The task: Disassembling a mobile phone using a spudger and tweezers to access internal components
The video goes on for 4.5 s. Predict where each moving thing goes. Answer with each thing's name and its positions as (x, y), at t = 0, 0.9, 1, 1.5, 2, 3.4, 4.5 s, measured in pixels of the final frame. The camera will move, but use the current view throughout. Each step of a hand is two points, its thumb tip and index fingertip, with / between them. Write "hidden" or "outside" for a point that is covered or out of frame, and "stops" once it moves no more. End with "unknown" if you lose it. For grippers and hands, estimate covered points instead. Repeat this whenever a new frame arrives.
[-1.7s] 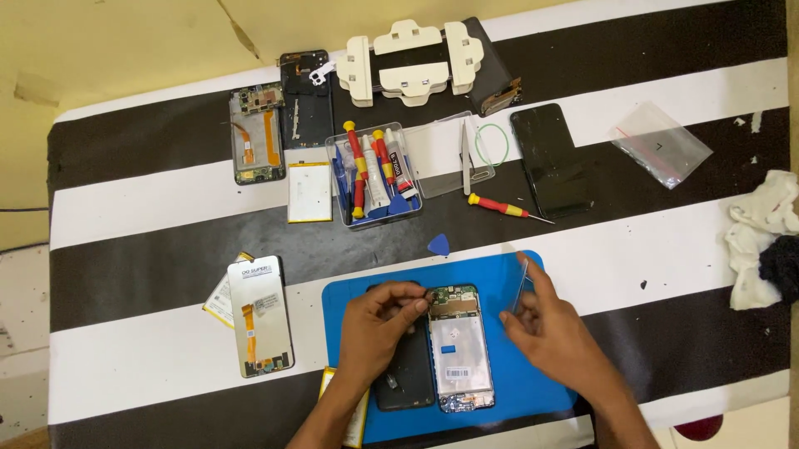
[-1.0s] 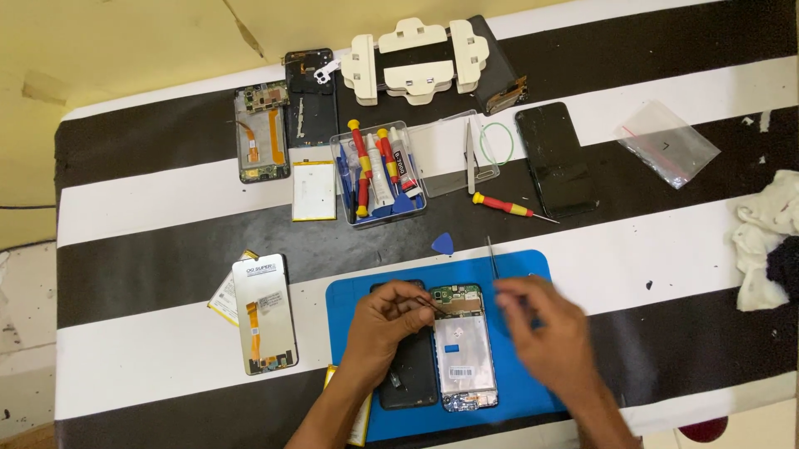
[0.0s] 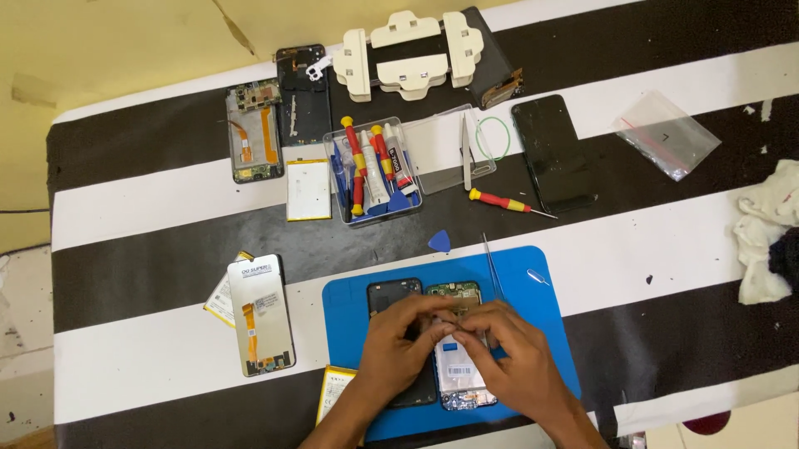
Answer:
opened phone chassis with green circuit board: (461, 347) (461, 347) (461, 347) (464, 348) (463, 352) (444, 366) (452, 327)
small black SIM tray: (447, 323) (501, 305) (501, 311) (487, 363) (491, 367) hidden (467, 333)
left hand: (452, 326)/(453, 301) (456, 305)/(452, 271) (459, 308)/(456, 278) (451, 314)/(450, 286) (450, 307)/(454, 295) (421, 309)/(436, 298) (444, 297)/(444, 263)
right hand: (458, 338)/(460, 331) (510, 309)/(508, 309) (511, 313)/(508, 318) (499, 358)/(495, 364) (503, 363)/(496, 364) (471, 407)/(465, 409) (483, 336)/(479, 330)

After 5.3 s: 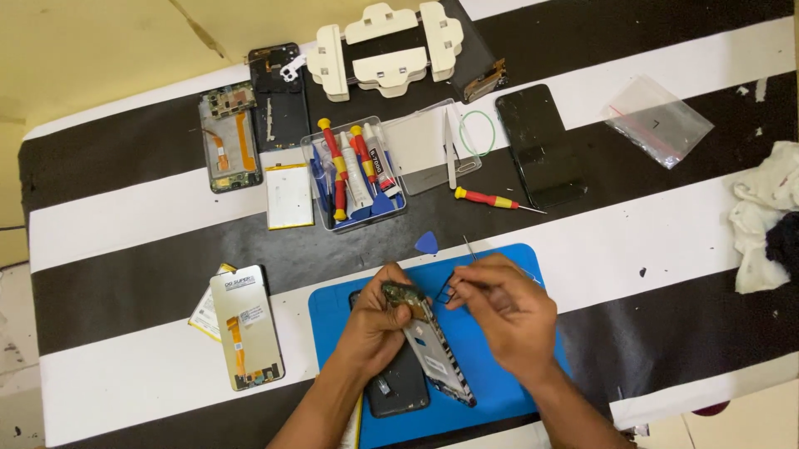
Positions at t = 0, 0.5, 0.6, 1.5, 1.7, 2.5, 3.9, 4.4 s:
small black SIM tray: (446, 293) (433, 315) (432, 316) (438, 297) (440, 299) (440, 292) stops
left hand: (410, 309)/(405, 292) (406, 315)/(401, 297) (406, 314)/(400, 295) (408, 300)/(410, 276) stops
right hand: (460, 291)/(462, 266) (442, 321)/(445, 306) (440, 320)/(444, 306) (447, 304)/(454, 294) (451, 306)/(458, 295) (449, 305)/(456, 294) (448, 296)/(453, 291) (441, 296)/(442, 291)

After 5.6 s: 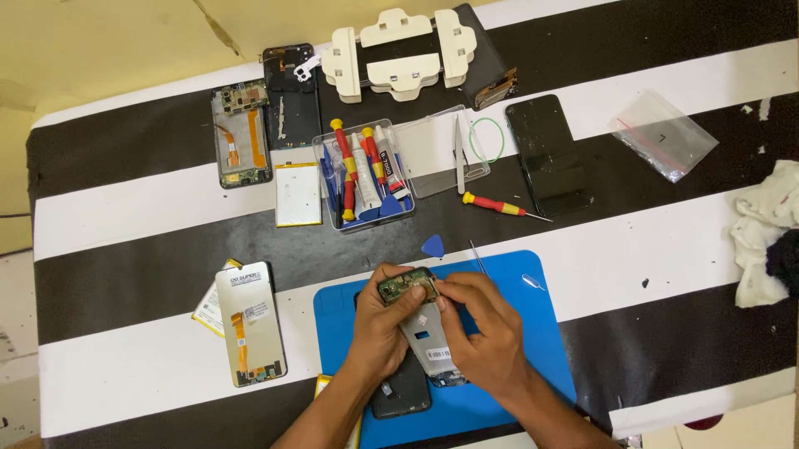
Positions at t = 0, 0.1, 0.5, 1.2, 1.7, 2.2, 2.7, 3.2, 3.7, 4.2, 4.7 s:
opened phone chassis with green circuit board: (426, 326) (425, 325) (425, 327) (425, 349) (431, 344) (433, 332) (434, 319) (455, 308) (456, 344) stops
left hand: (419, 289)/(409, 278) (420, 288)/(410, 278) (418, 291)/(406, 282) (401, 316)/(394, 298) (417, 313)/(402, 302) (413, 293)/(408, 276) (394, 281)/(402, 247) (333, 275)/(339, 246) (317, 271)/(320, 250) (321, 270)/(325, 250) (327, 269)/(331, 251)
right hand: (441, 300)/(438, 284) (442, 299)/(441, 280) (440, 300)/(438, 290) (431, 338)/(427, 328) (432, 317)/(436, 323) (446, 292)/(447, 304) (454, 282)/(446, 289) (477, 265)/(469, 275) (476, 302)/(468, 310) (478, 301)/(474, 313) (491, 298)/(504, 278)

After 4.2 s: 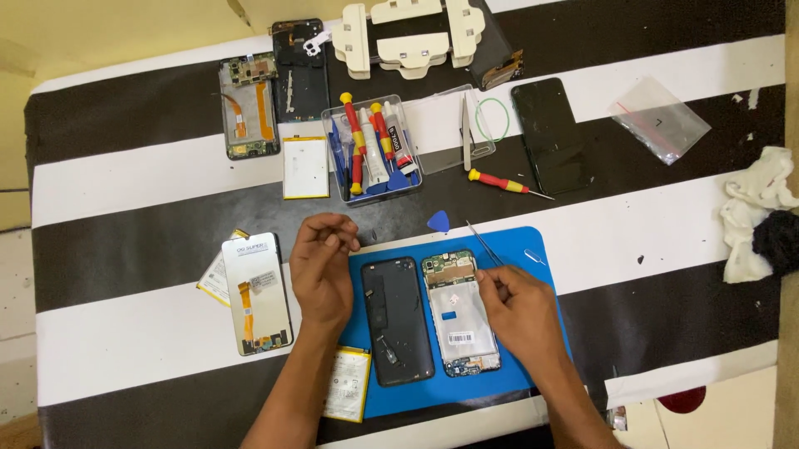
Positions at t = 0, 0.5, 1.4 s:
right hand: (484, 271)/(479, 283) (496, 269)/(510, 250) (428, 302)/(418, 298)

